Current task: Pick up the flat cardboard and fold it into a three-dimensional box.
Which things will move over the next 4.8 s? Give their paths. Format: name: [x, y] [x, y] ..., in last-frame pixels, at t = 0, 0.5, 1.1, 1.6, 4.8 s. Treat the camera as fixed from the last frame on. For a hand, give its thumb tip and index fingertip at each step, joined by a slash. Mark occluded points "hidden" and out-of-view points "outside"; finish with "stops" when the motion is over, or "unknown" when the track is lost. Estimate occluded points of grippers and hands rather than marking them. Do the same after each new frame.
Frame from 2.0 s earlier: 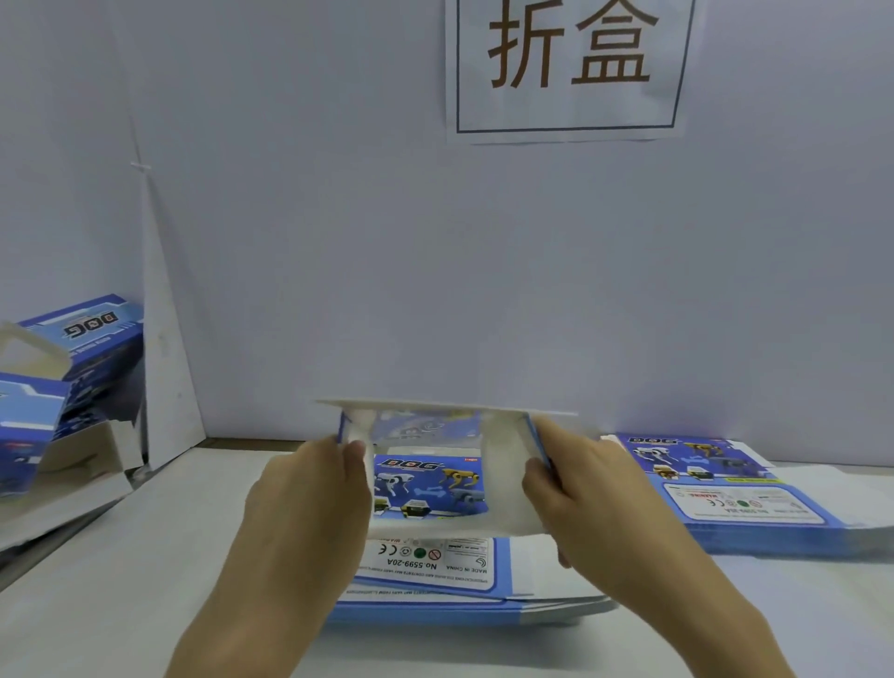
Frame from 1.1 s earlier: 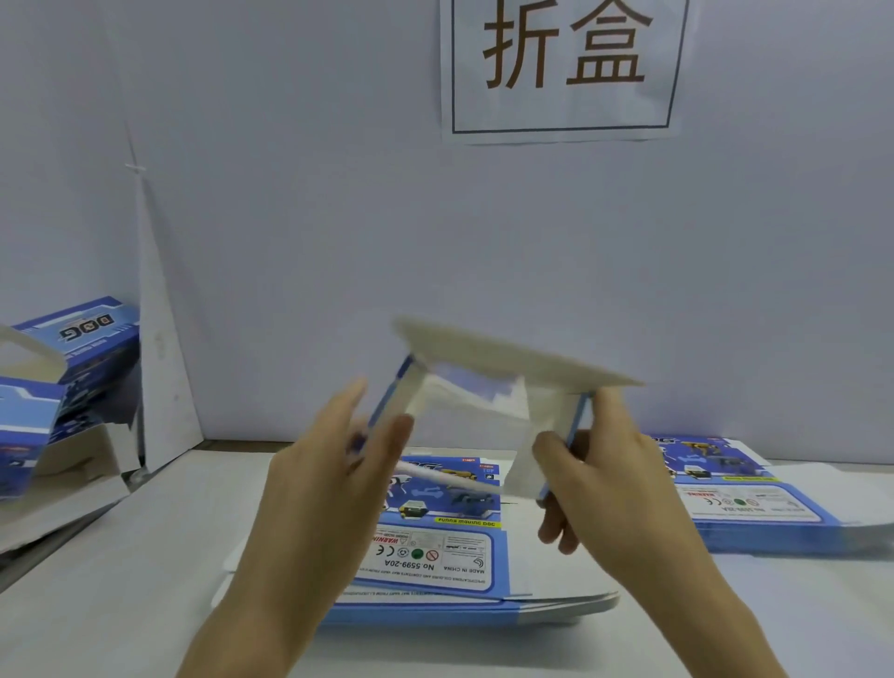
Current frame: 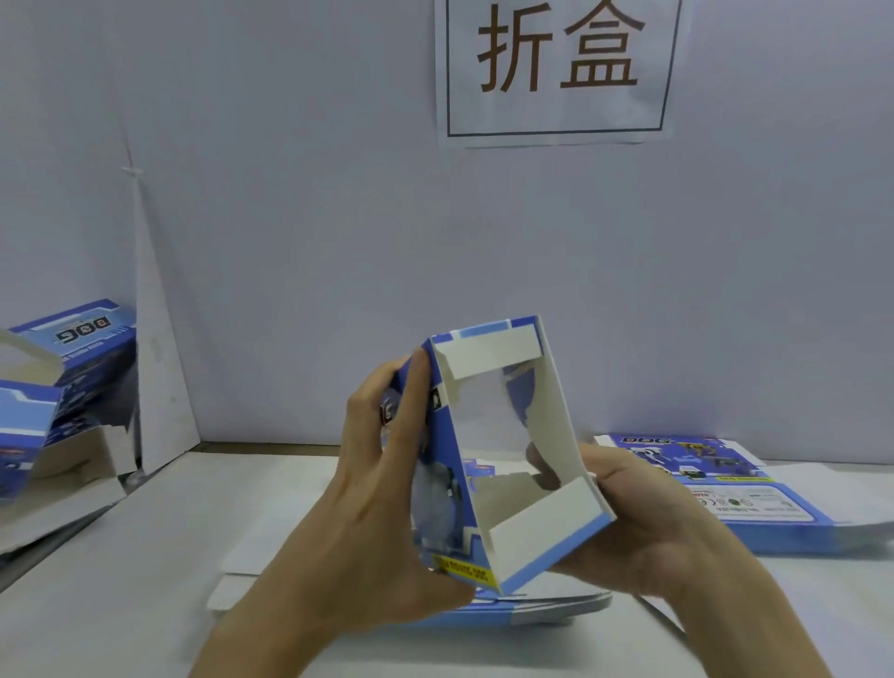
blue robot dog toy box: [482, 454] [471, 436] [431, 428] [430, 441] [395, 426]
left hand: [424, 443]/[407, 405] [498, 500]/[428, 344] [475, 541]/[418, 326] [469, 559]/[442, 349] unknown
right hand: [530, 454]/[526, 469] [538, 457]/[502, 448] [623, 383]/[633, 329] [636, 373]/[595, 360] [451, 485]/[446, 372]

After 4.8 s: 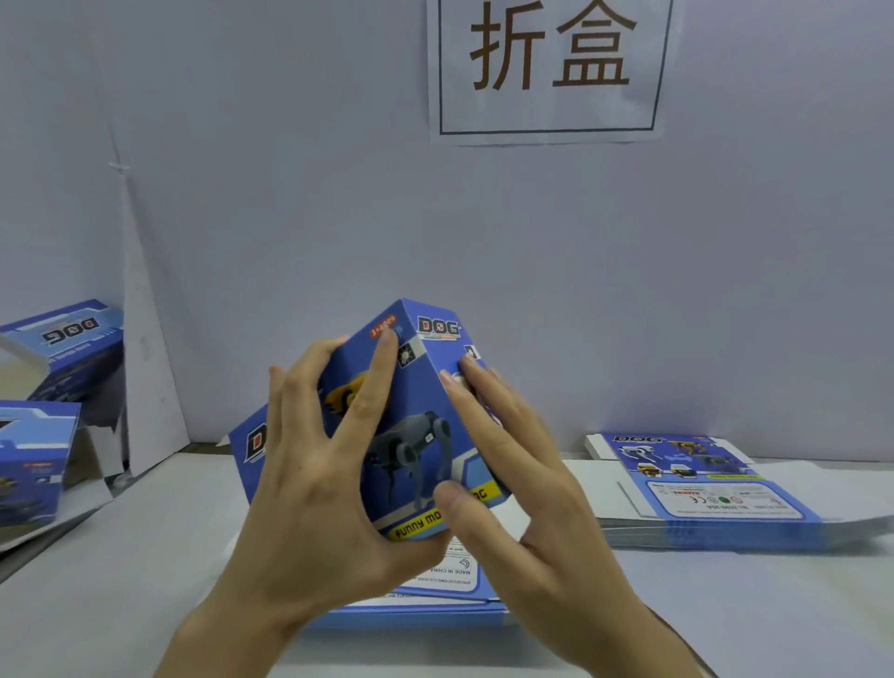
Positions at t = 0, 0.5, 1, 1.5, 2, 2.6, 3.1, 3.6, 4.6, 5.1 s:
blue robot dog toy box: [384, 426] [378, 457] [436, 456] [416, 427] [488, 506] [490, 529] [468, 516] [464, 516] [456, 512] [464, 504]
right hand: [441, 485]/[436, 371] [439, 492]/[466, 369] [482, 439]/[564, 336] [504, 487]/[516, 400] [549, 371]/[522, 369] [583, 426]/[537, 421] [559, 416]/[546, 389] [536, 415]/[514, 414] [498, 446]/[518, 392] [511, 440]/[524, 381]

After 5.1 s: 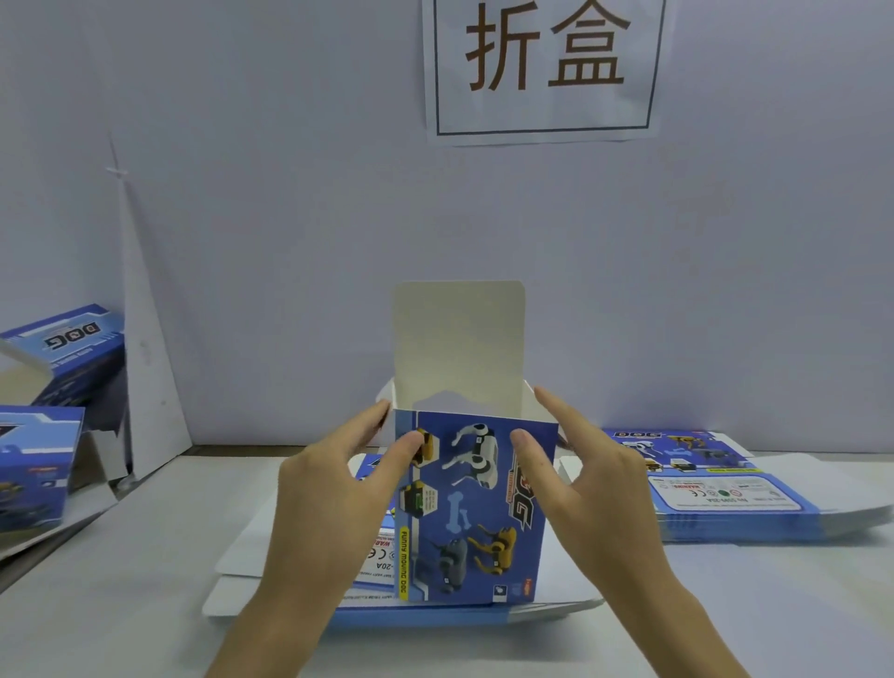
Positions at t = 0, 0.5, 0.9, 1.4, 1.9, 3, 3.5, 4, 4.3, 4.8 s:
blue robot dog toy box: [468, 500] [460, 496] [457, 498] [455, 484] [461, 493] [462, 498] [464, 497] [461, 495] [415, 465] [482, 453]
left hand: [412, 432]/[395, 392] [451, 467]/[361, 367] [419, 462]/[433, 454] [506, 536]/[382, 403] [489, 546]/[392, 400] [486, 560]/[394, 398] [492, 553]/[401, 400] [497, 558]/[397, 401] [455, 471]/[351, 386] [458, 463]/[433, 413]
right hand: [513, 436]/[524, 378] [519, 440]/[518, 398] [513, 439]/[571, 338] [476, 467]/[584, 317] [565, 343]/[556, 313] [556, 382]/[554, 343] [566, 354]/[554, 352] [560, 345]/[547, 325] [502, 432]/[529, 334] [500, 496]/[508, 407]

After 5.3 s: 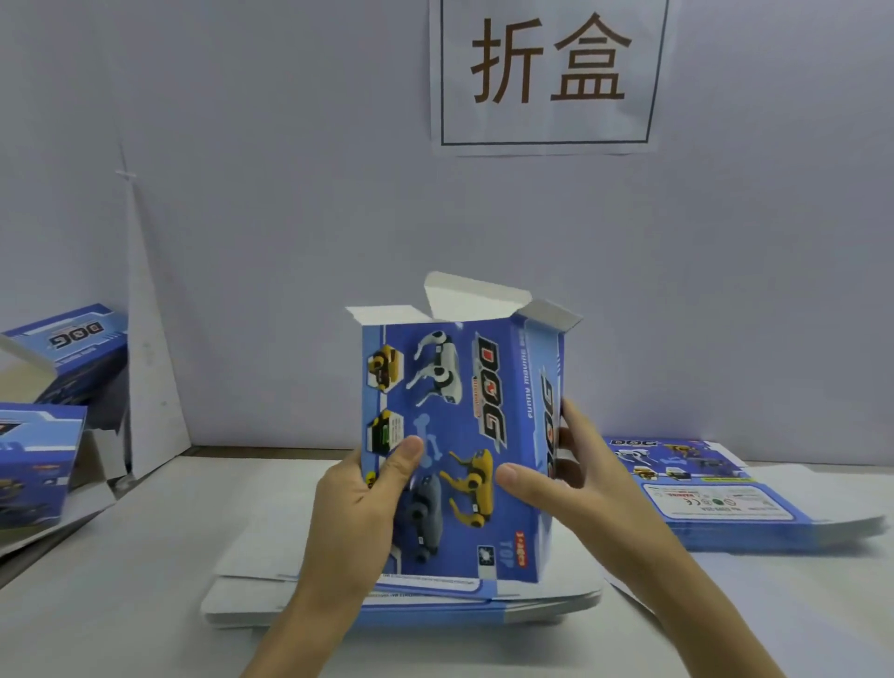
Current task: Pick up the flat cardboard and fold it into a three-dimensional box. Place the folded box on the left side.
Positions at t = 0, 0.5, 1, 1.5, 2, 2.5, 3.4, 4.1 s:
blue robot dog toy box: [458, 447] [465, 454] [455, 456] [225, 382] [52, 374] stops
blue robot dog toy box: [412, 582] [412, 582] [412, 582] [412, 582] [412, 582] [393, 544] [509, 423] [535, 446]
left hand: [421, 441]/[419, 477] [418, 444]/[427, 466] [402, 504]/[411, 443] [165, 399]/[182, 406] [391, 552]/[395, 509] [387, 655]/[400, 602] [410, 423]/[366, 354] [417, 460]/[408, 420]
right hand: [502, 472]/[528, 396] [499, 484]/[529, 389] [499, 514]/[502, 406] [424, 622]/[424, 533] [397, 626]/[427, 521] [478, 518]/[463, 483] [527, 413]/[561, 365] [560, 441]/[537, 427]

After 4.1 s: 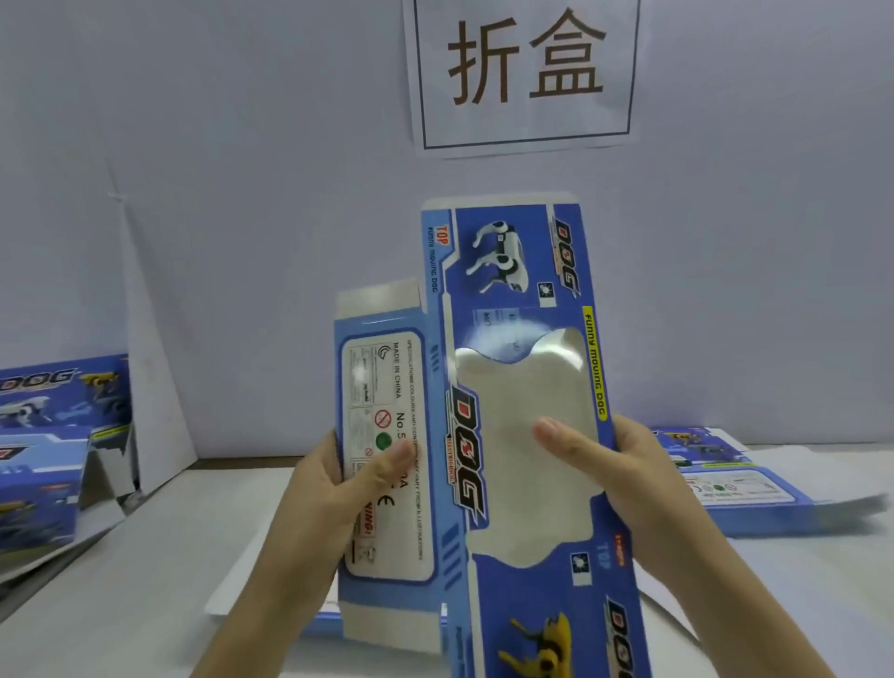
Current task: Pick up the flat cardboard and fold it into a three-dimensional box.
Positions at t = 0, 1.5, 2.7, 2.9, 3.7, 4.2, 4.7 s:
blue robot dog toy box: [489, 447] [482, 453] [437, 441] [447, 421] [486, 468] [481, 453] [442, 453]
left hand: [406, 463]/[399, 424] [415, 456]/[396, 419] [442, 511]/[392, 376] [452, 538]/[405, 392] [466, 566]/[443, 415] [441, 556]/[417, 411] [439, 540]/[405, 385]
right hand: [544, 437]/[525, 424] [556, 427]/[533, 415] [590, 379]/[522, 349] [631, 368]/[544, 366] [604, 375]/[575, 344] [578, 390]/[521, 379] [551, 424]/[531, 466]

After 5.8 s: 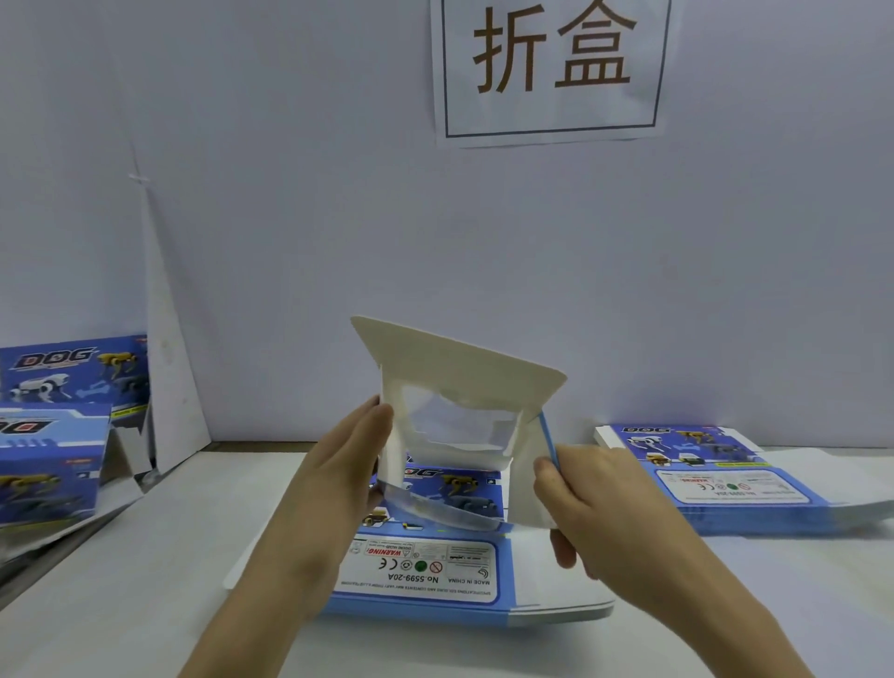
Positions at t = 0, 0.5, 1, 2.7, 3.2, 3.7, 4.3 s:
blue robot dog toy box: [464, 447] [453, 445] [474, 456] [481, 382] [470, 428] [460, 406] [462, 439]
left hand: [401, 404]/[443, 410] [353, 425]/[368, 457] [379, 430]/[375, 486] [447, 440]/[384, 340] [482, 465]/[454, 386] [506, 535]/[420, 352] [480, 490]/[436, 366]
right hand: [538, 453]/[553, 511] [526, 436]/[546, 493] [554, 438]/[565, 480] [548, 438]/[535, 456] [465, 473]/[526, 563] [550, 435]/[547, 422] [609, 403]/[583, 398]

